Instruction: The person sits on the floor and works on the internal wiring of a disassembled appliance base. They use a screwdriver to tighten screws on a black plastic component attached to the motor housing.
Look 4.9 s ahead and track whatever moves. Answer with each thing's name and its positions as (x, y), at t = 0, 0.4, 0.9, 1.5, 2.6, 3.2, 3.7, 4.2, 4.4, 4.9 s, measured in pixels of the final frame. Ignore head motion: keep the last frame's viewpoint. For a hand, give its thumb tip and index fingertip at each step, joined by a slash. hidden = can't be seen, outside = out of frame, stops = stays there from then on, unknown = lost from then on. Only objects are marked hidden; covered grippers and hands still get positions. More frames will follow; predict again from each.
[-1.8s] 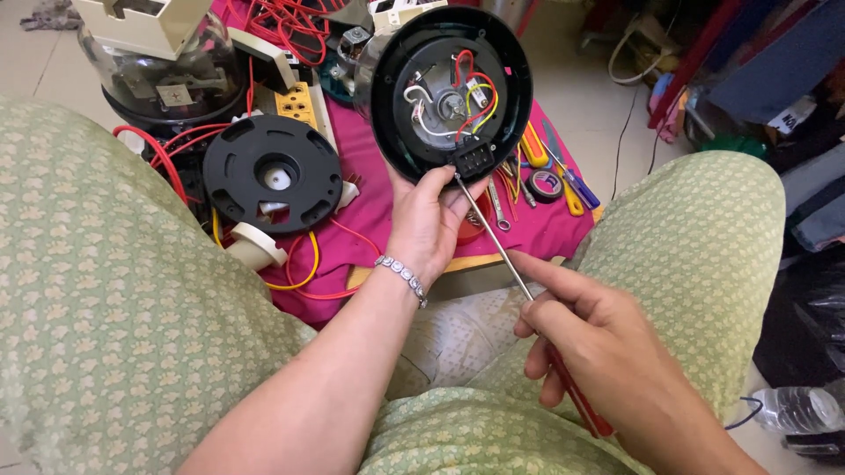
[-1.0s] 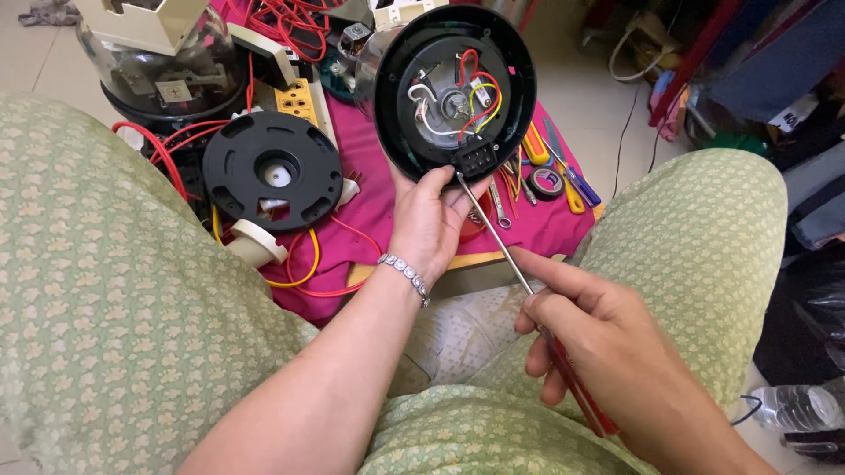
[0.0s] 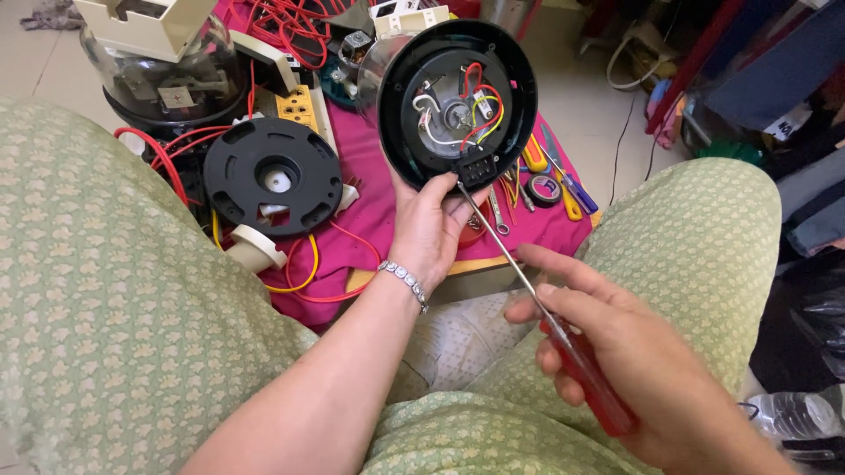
long red-handled screwdriver: (544, 309) (532, 310) (530, 308) (544, 310) (532, 310) (538, 320) (521, 318) (526, 314) (541, 309) (540, 309)
right hand: (549, 290)/(520, 252) (528, 314)/(511, 270) (528, 313)/(515, 276) (555, 303)/(528, 292) (539, 309)/(519, 288) (551, 303)/(525, 318) (527, 325)/(512, 296) (534, 317)/(508, 299) (564, 300)/(516, 290) (568, 284)/(518, 286)

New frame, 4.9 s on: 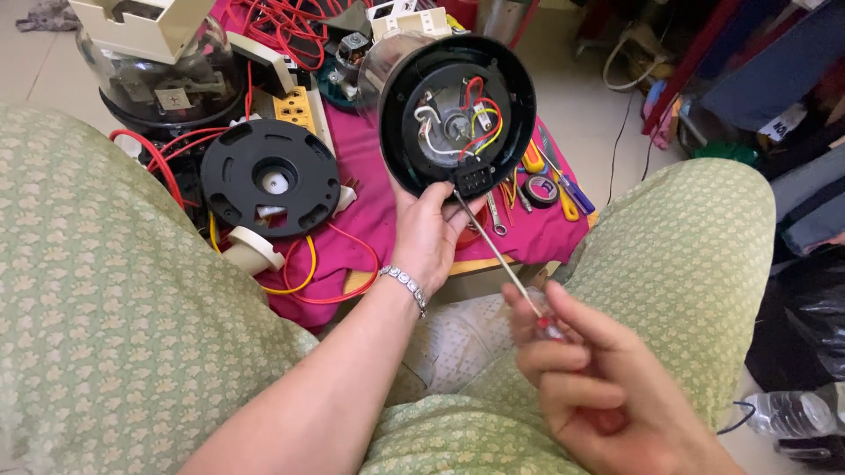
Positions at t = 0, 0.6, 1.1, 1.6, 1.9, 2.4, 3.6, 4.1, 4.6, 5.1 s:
long red-handled screwdriver: (537, 313) (535, 321) (535, 318) (539, 311) (524, 324) (528, 326) (521, 324) (525, 323) (534, 314) (533, 314)
right hand: (565, 288)/(515, 289) (526, 325)/(523, 315) (556, 305)/(519, 305) (574, 303)/(529, 291) (517, 341)/(511, 302) (521, 341)/(508, 313) (516, 328)/(509, 317) (514, 340)/(495, 305) (559, 302)/(506, 282) (560, 306)/(512, 293)

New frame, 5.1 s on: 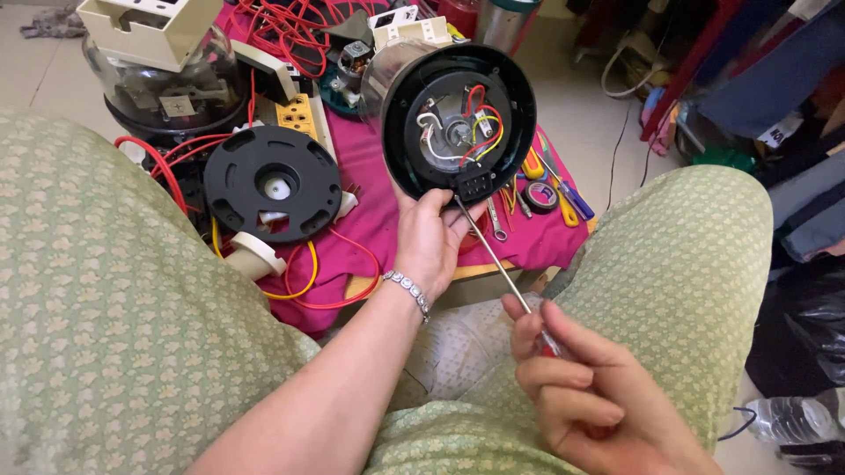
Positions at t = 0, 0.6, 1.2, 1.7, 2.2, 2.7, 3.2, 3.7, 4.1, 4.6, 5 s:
right hand: (560, 310)/(513, 297) (565, 307)/(511, 292) (562, 305)/(516, 299) (570, 308)/(520, 297) (539, 322)/(516, 311) (525, 337)/(514, 312) (520, 325)/(508, 317) (555, 303)/(510, 290) (520, 330)/(509, 305) (508, 327)/(504, 305) (563, 289)/(512, 282)

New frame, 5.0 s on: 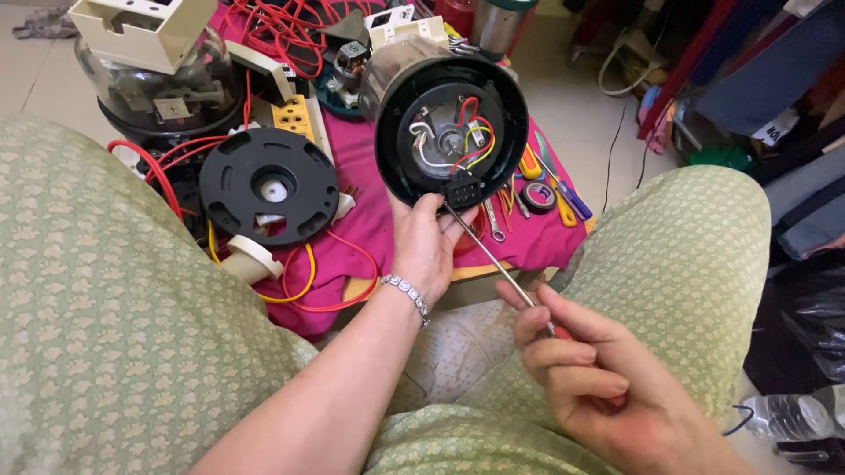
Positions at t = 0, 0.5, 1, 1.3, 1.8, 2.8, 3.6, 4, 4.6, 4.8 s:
long red-handled screwdriver: (532, 306) (525, 310) (508, 316) (502, 318) (517, 314) (546, 303) (548, 306) (554, 305) (551, 303) (544, 306)
right hand: (561, 290)/(509, 283) (544, 292)/(498, 283) (507, 310)/(491, 273) (500, 313)/(480, 277) (528, 292)/(477, 268) (548, 306)/(526, 280) (545, 300)/(511, 273) (556, 286)/(511, 270) (551, 304)/(524, 298) (528, 320)/(527, 291)

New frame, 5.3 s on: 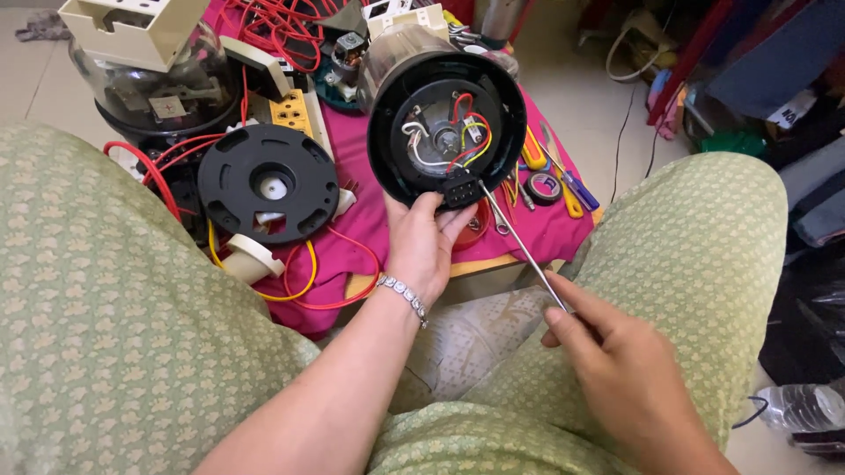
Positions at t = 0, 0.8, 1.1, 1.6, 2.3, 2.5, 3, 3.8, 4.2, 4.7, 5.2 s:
long red-handled screwdriver: (560, 303) (563, 296) (564, 296) (511, 314) (509, 314) (513, 315) (503, 322) (499, 319) (506, 317) (552, 222) (485, 155)
left hand: (439, 202)/(411, 161) (440, 201)/(415, 163) (436, 201)/(416, 162) (436, 200)/(413, 161) (434, 198)/(407, 160) (435, 200)/(410, 163) (438, 203)/(412, 165) (440, 202)/(413, 164) (442, 201)/(414, 164) (430, 189)/(404, 160) (420, 188)/(400, 160)
right hand: (554, 322)/(549, 280) (568, 283)/(524, 271) (570, 281)/(528, 270) (512, 320)/(477, 314) (513, 310)/(472, 311) (518, 302)/(480, 300) (502, 308)/(472, 324) (488, 309)/(463, 328) (509, 280)/(479, 280) (517, 223)/(515, 253) (459, 208)/(463, 158)

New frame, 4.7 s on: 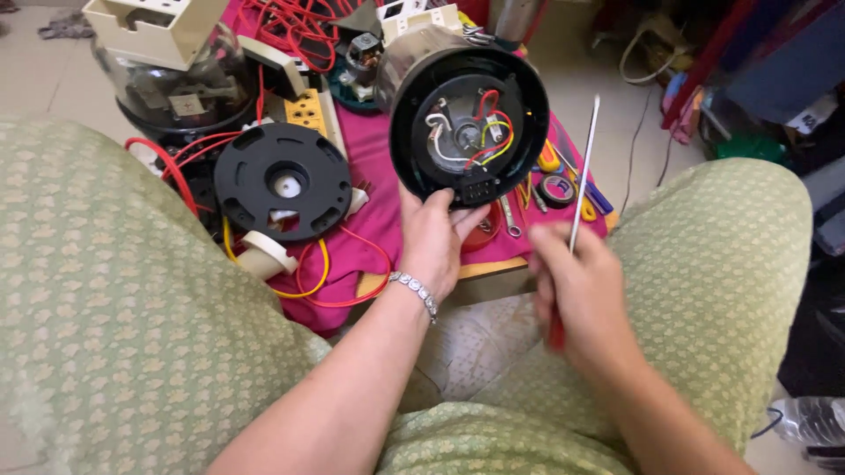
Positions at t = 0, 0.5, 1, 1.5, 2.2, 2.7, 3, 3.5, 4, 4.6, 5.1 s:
long red-handled screwdriver: (576, 224) (509, 155) (506, 171) (515, 151) (544, 277) (556, 311) (557, 307) (561, 310) (568, 307) (529, 326) (529, 321)
left hand: (450, 188)/(424, 158) (440, 186)/(419, 158) (439, 183)/(418, 153) (452, 160)/(410, 138) (438, 170)/(427, 158) (448, 181)/(437, 171) (448, 182)/(438, 169) (451, 184)/(438, 171) (454, 185)/(442, 171) (456, 188)/(448, 173) (456, 189)/(449, 174)
right hand: (540, 224)/(536, 255) (479, 207)/(486, 157) (476, 211)/(482, 174) (483, 201)/(501, 152) (542, 327)/(542, 268) (563, 336)/(550, 295) (564, 330)/(549, 292) (578, 308)/(540, 283) (595, 299)/(546, 279) (540, 329)/(508, 319) (541, 324)/(507, 315)

